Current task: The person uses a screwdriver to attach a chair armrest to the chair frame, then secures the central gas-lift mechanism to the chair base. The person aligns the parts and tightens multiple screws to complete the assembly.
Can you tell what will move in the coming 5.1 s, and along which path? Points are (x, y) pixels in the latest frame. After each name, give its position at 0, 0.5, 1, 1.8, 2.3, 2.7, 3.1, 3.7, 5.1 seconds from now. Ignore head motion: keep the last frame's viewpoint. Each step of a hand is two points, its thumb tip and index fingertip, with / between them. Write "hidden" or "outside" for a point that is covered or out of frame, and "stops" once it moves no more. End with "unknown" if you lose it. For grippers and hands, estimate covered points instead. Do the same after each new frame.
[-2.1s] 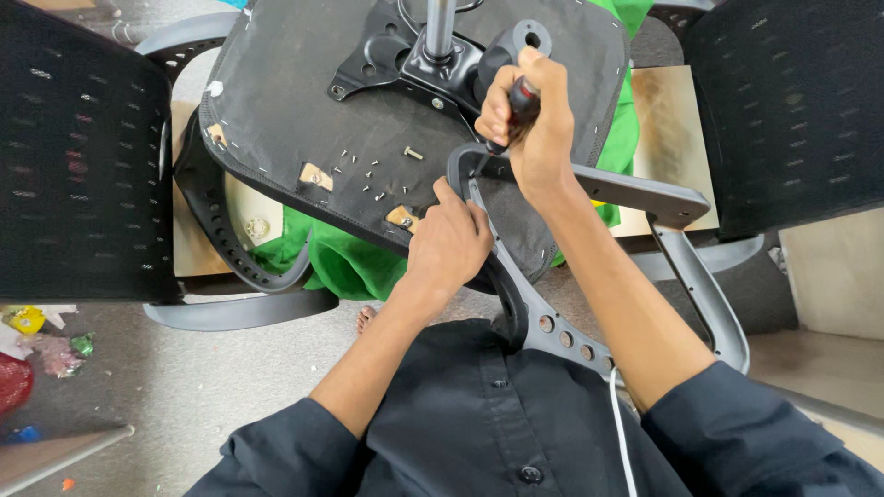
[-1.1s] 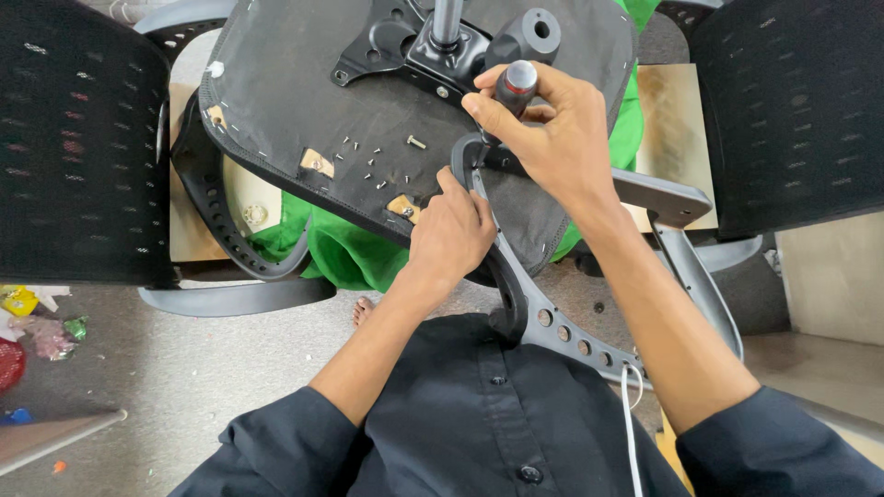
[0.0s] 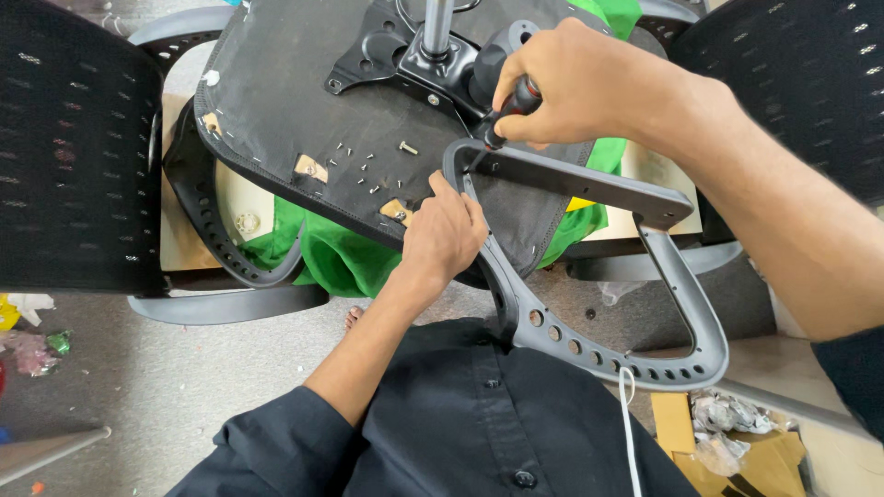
black and red screwdriver: (511, 110) (503, 118) (505, 118) (499, 120) (502, 113) (497, 113) (502, 110) (497, 126) (498, 131)
right hand: (509, 131)/(509, 103) (506, 144)/(510, 111) (510, 138)/(491, 116) (507, 135)/(473, 107) (493, 117)/(484, 86) (483, 147)/(478, 94) (495, 124)/(484, 89) (492, 119)/(500, 100) (492, 118)/(503, 105)

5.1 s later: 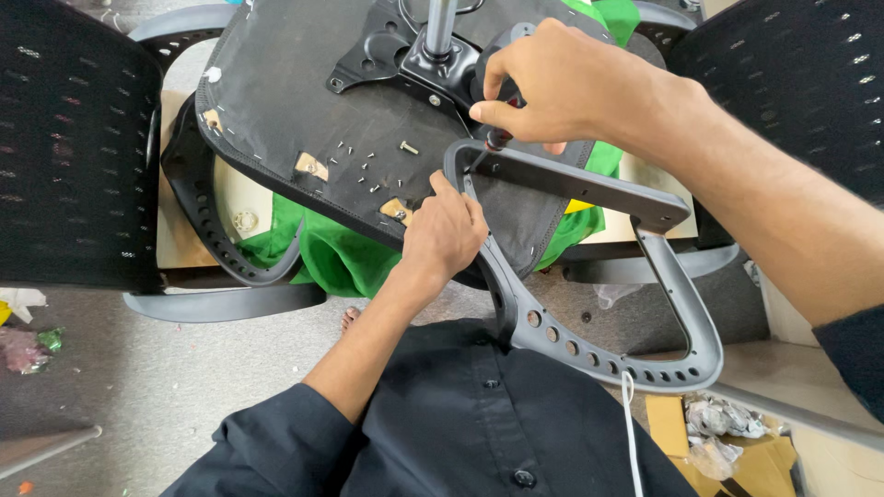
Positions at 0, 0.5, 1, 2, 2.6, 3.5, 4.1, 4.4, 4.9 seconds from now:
black and red screwdriver: (501, 133) (499, 122) (504, 111) (509, 125) (504, 124) (504, 118) (504, 124) (501, 132) (503, 121)
right hand: (496, 119)/(506, 107) (502, 144)/(471, 115) (496, 131)/(491, 95) (510, 153)/(479, 127) (509, 139)/(481, 106) (495, 148)/(491, 105) (508, 146)/(475, 115) (483, 119)/(496, 100) (488, 152)/(478, 108)

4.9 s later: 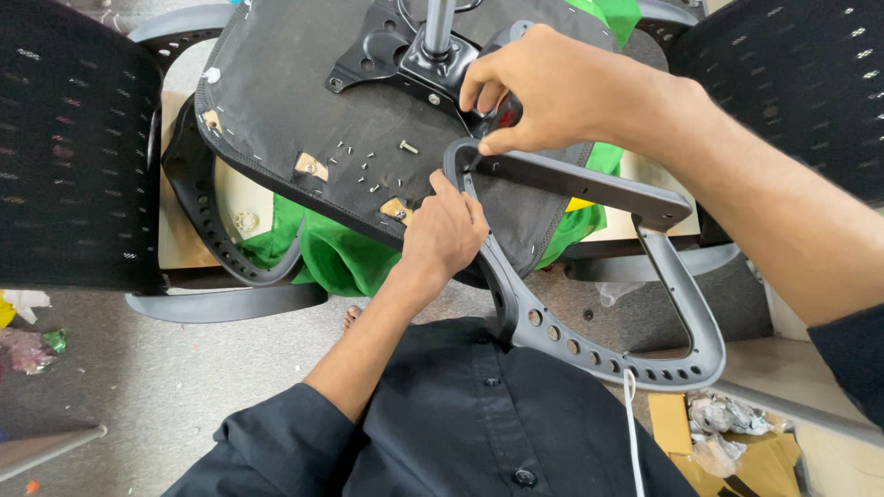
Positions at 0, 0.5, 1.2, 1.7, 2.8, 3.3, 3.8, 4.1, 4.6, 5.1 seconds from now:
black and red screwdriver: (501, 117) (507, 112) (510, 108) (522, 110) (577, 180) (590, 183) (551, 256) (516, 253) (483, 199) (489, 192)
left hand: (468, 197)/(435, 180) (468, 198)/(435, 180) (469, 199)/(439, 182) (470, 199)/(440, 186) (467, 200)/(464, 202) (464, 208)/(463, 215) (454, 209)/(461, 212) (452, 210)/(456, 217) (448, 202)/(448, 204) (448, 196)/(453, 206)
right hand: (487, 149)/(477, 105) (494, 120)/(481, 92) (501, 121)/(491, 86) (516, 128)/(505, 75) (607, 148)/(604, 143) (633, 132)/(626, 130) (494, 205)/(489, 187) (467, 204)/(464, 190) (468, 199)/(463, 176) (468, 193)/(474, 179)

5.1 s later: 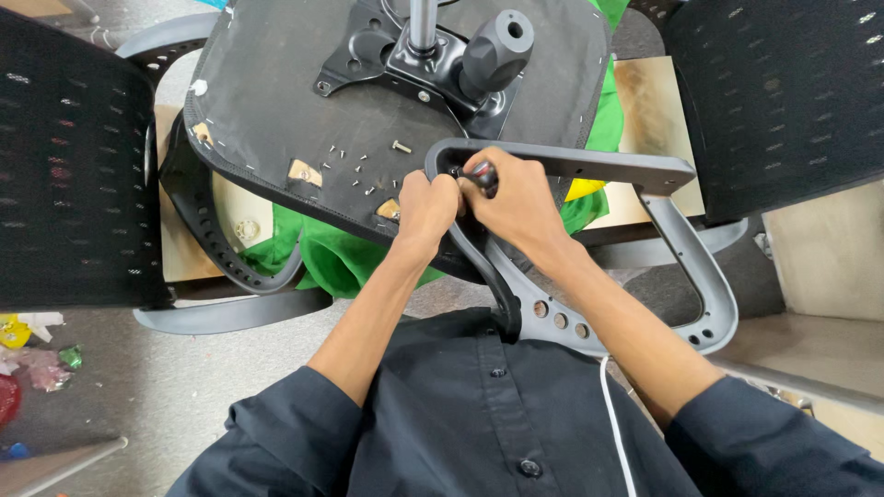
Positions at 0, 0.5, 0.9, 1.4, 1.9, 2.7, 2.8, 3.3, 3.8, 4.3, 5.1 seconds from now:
black and red screwdriver: (485, 179) (535, 123) (529, 122) (528, 123) (521, 130) (528, 169) (531, 178) (554, 181) (560, 186) (564, 190) (572, 202)
left hand: (445, 186)/(451, 196) (448, 187)/(456, 200) (450, 188)/(456, 204) (450, 188)/(456, 204) (452, 189)/(456, 202) (454, 185)/(460, 202) (454, 187)/(461, 202) (456, 190)/(463, 194) (455, 191)/(464, 191) (456, 191)/(465, 188) (465, 194)/(472, 179)
right hand: (463, 181)/(469, 167) (551, 74)/(554, 91) (543, 81)/(550, 91) (543, 82)/(548, 92) (525, 104)/(537, 106) (519, 190)/(535, 159) (507, 183)/(535, 151) (547, 198)/(549, 181) (565, 184)/(572, 176) (562, 193)/(574, 171) (586, 224)/(574, 202)

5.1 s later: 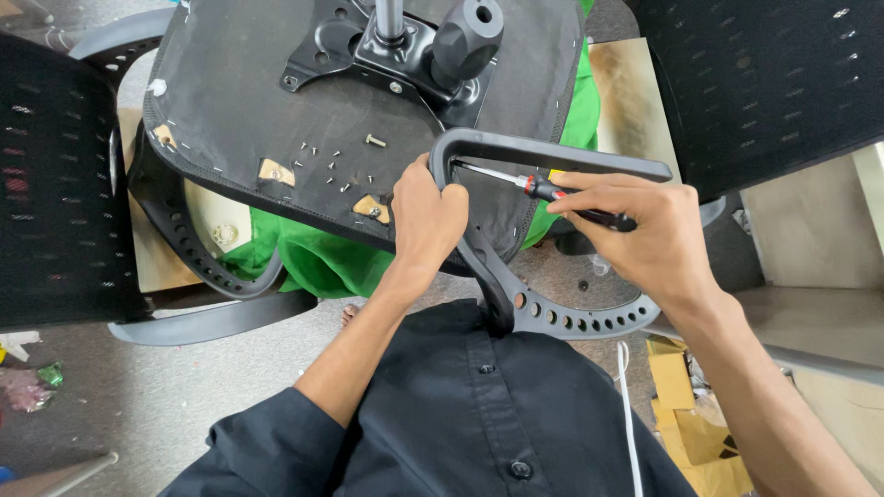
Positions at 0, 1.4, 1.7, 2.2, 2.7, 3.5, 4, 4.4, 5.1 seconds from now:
left hand: (446, 192)/(452, 176) (458, 196)/(460, 162) (460, 197)/(457, 159) (460, 196)/(460, 158) (463, 198)/(463, 158) (462, 199)/(465, 160) (461, 199)/(461, 159) stops
right hand: (568, 215)/(555, 194) (567, 207)/(571, 194) (562, 220)/(559, 204) (571, 222)/(544, 191) (575, 208)/(573, 210) (549, 232)/(571, 168) (564, 213)/(570, 194) (565, 216)/(570, 185) (562, 222)/(567, 189)

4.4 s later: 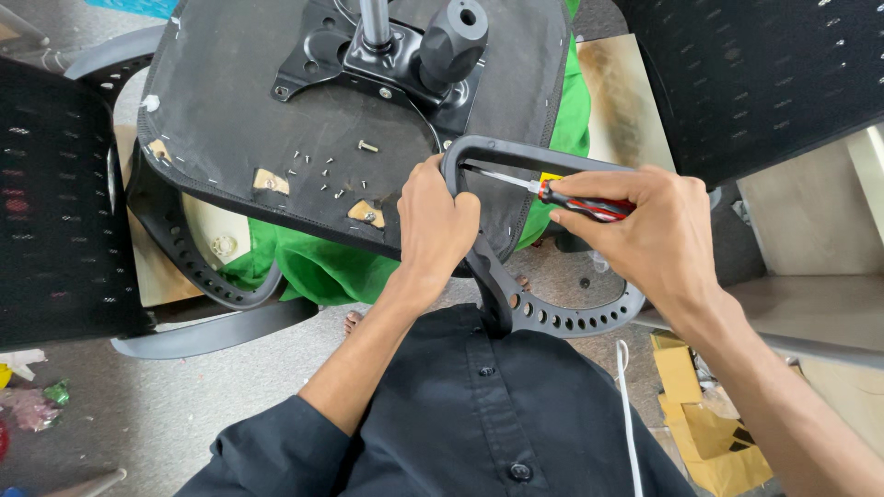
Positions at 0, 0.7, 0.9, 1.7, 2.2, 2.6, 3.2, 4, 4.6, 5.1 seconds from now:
black and red screwdriver: (552, 195) (552, 199) (549, 200) (548, 205) (552, 201) (553, 200) (554, 198) (552, 199) (551, 217) (564, 209)
right hand: (558, 212)/(562, 181) (556, 218)/(560, 185) (553, 219)/(556, 187) (552, 215)/(563, 198) (557, 224)/(557, 192) (563, 225)/(556, 177) (560, 218)/(564, 183) (556, 212)/(559, 182) (558, 231)/(561, 207) (572, 221)/(576, 196)

